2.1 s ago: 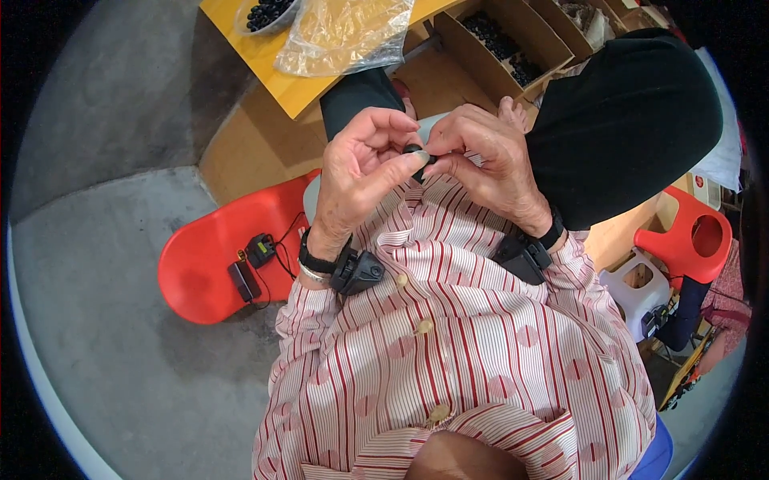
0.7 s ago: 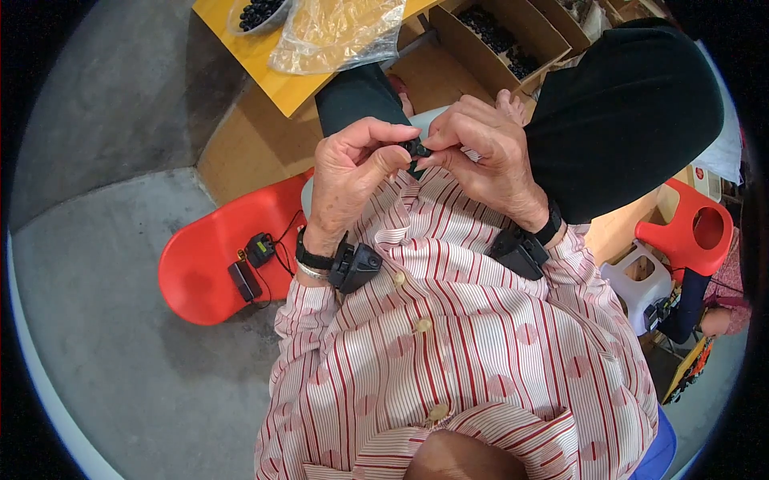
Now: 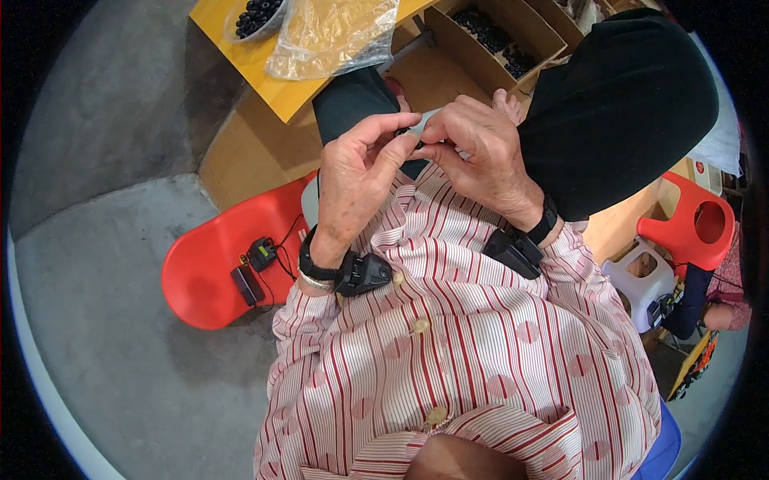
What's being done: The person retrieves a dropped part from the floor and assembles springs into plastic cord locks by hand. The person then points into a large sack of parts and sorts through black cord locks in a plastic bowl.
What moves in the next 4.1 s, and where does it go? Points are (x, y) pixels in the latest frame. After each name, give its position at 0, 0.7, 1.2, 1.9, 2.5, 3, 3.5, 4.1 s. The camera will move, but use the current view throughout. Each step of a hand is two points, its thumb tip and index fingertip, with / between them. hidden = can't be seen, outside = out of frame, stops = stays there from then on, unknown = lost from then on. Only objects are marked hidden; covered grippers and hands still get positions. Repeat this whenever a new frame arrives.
left hand: (408, 139)/(416, 120) (408, 143)/(404, 126) (408, 155)/(398, 123) (417, 155)/(406, 122) (395, 134)/(404, 115) (402, 137)/(408, 116) (412, 140)/(411, 113) (418, 133)/(418, 111)
right hand: (423, 153)/(442, 141) (418, 163)/(438, 146) (421, 161)/(408, 134) (423, 157)/(406, 135) (420, 153)/(414, 131) (410, 163)/(413, 132) (411, 162)/(414, 131) (423, 145)/(421, 123)

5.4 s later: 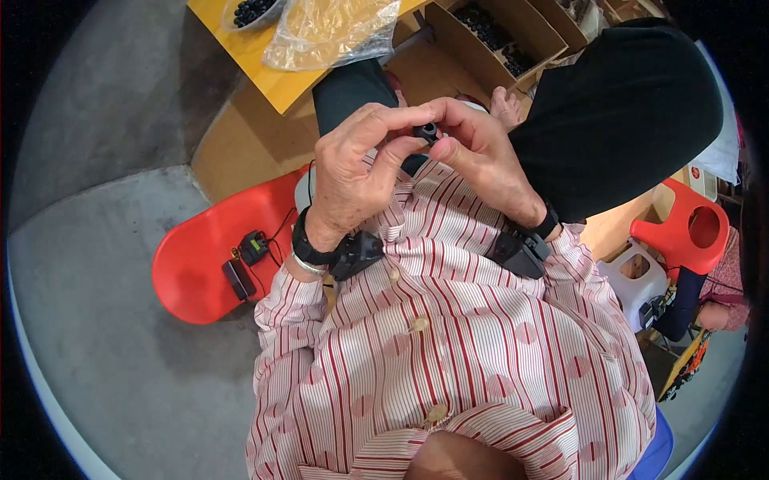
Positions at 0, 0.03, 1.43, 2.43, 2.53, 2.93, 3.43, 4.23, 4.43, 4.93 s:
black plastic cord lock: (427, 133) (426, 133) (414, 140) (407, 134) (401, 133) (417, 141) (424, 159) (422, 171) (424, 164) (424, 152)
left hand: (411, 139)/(428, 115) (410, 140)/(427, 116) (394, 131)/(400, 107) (405, 136)/(406, 127) (396, 136)/(398, 124) (414, 147)/(410, 138) (427, 161)/(419, 147) (412, 154)/(426, 142) (402, 167)/(415, 141) (417, 159)/(427, 145)
right hand: (423, 150)/(412, 122) (423, 151)/(413, 123) (409, 162)/(415, 124) (405, 169)/(423, 115) (403, 177)/(425, 124) (405, 181)/(431, 140) (411, 187)/(436, 154) (406, 203)/(431, 171) (411, 199)/(421, 173) (442, 135)/(437, 187)

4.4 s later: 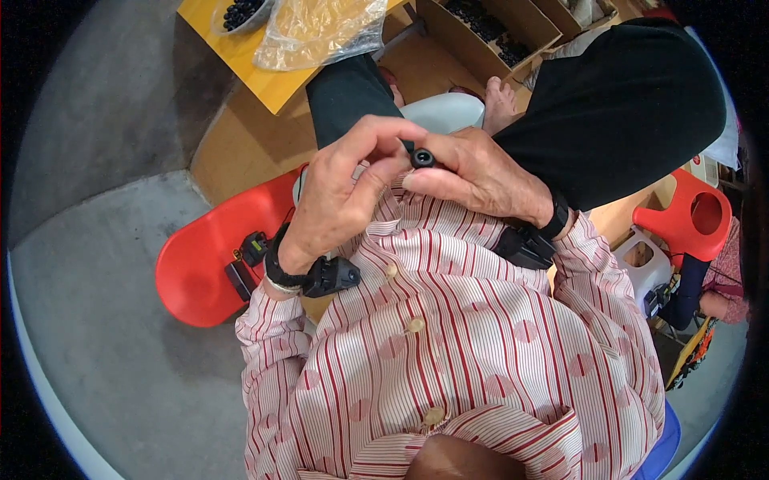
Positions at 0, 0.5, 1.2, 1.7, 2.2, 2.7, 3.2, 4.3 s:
black plastic cord lock: (421, 157) (420, 145) (429, 133) (439, 121) (435, 125) (431, 131) (432, 129) hidden
left hand: (398, 162)/(410, 134) (414, 153)/(422, 137) (430, 141)/(432, 132) (435, 127)/(441, 117) (434, 133)/(437, 125) (433, 138)/(435, 130) (427, 132)/(432, 121) (441, 148)/(445, 144)
right hand: (408, 194)/(417, 166) (437, 127)/(435, 180) (443, 117)/(444, 158) (453, 101)/(453, 147) (449, 109)/(442, 147) (443, 117)/(422, 151) (443, 119)/(426, 147) (440, 148)/(455, 165)

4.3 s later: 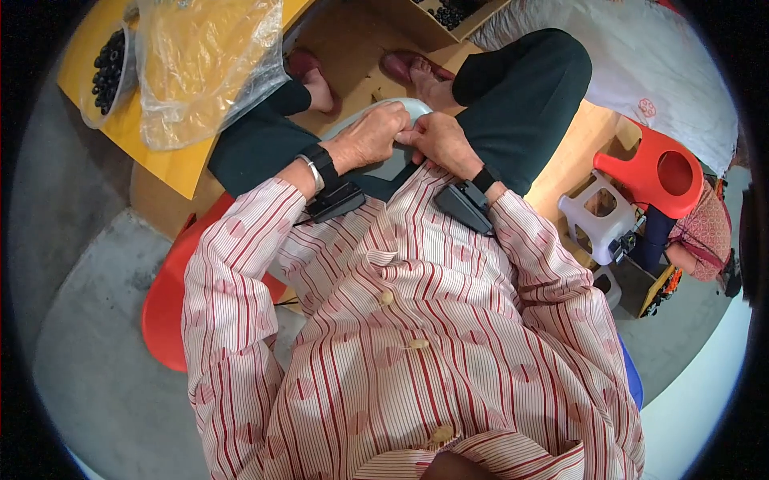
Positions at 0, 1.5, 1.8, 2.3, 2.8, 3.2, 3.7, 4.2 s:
left hand: (397, 134)/(401, 129) (400, 141)/(407, 134) (406, 136)/(402, 135) (400, 139)/(405, 133) (400, 140)/(412, 111) (400, 141)/(412, 110) (405, 139)/(416, 101) (406, 146)/(417, 111)
right hand: (396, 136)/(414, 150) (402, 140)/(416, 150) (402, 142)/(418, 149) (437, 81)/(442, 88) (420, 68)/(415, 79) (419, 69)/(414, 83) (415, 76)/(412, 95) (418, 89)/(415, 103)

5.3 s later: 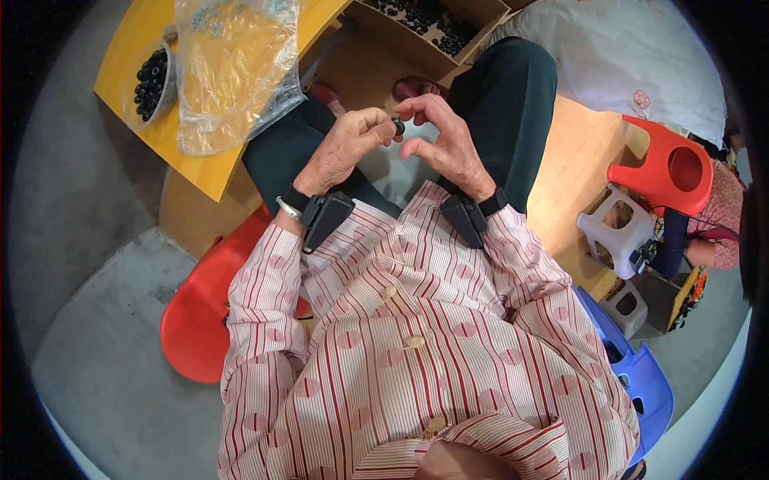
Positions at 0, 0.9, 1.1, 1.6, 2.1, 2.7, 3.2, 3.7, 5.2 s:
black plastic cord lock: (398, 127) (411, 149) (413, 151) (406, 146) hidden hidden hidden hidden hidden
left hand: (395, 128)/(395, 137) (402, 137)/(392, 153) (403, 138)/(395, 154) (398, 130)/(391, 150) (336, 147)/(334, 159) (316, 151)/(304, 156) (317, 140)/(307, 144) (161, 120)/(158, 118) (254, 62)/(248, 53)
right hand: (399, 143)/(401, 111) (393, 170)/(397, 138) (392, 169)/(399, 139) (389, 164)/(399, 132) (454, 30)/(473, 3) (467, 54)/(471, 51) (488, 48)/(489, 46) (465, 46)/(469, 45) (425, 48)/(430, 45)

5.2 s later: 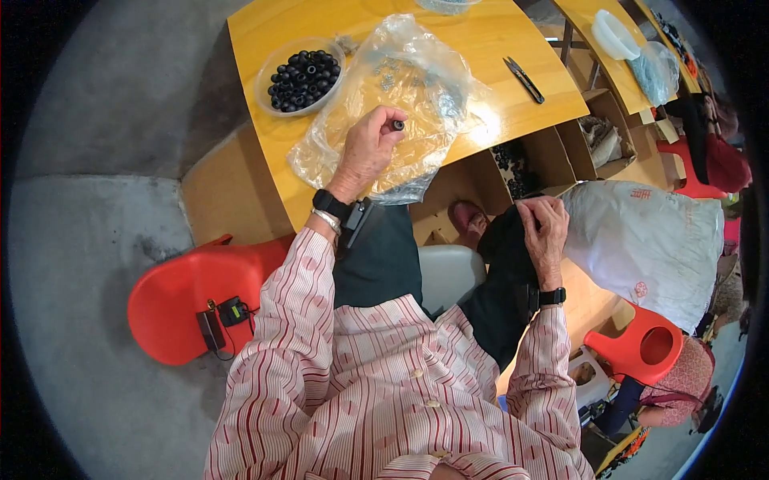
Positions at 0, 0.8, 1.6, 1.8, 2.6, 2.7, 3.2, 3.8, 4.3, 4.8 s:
right hand: (522, 207)/(525, 206) (427, 87)/(423, 78) (436, 88)/(434, 82) (433, 89)/(431, 82) (429, 94)/(432, 90) (428, 95)/(432, 91) (427, 96)/(432, 92) (428, 94)/(431, 91) (425, 96)/(429, 93) (433, 102)/(434, 97)

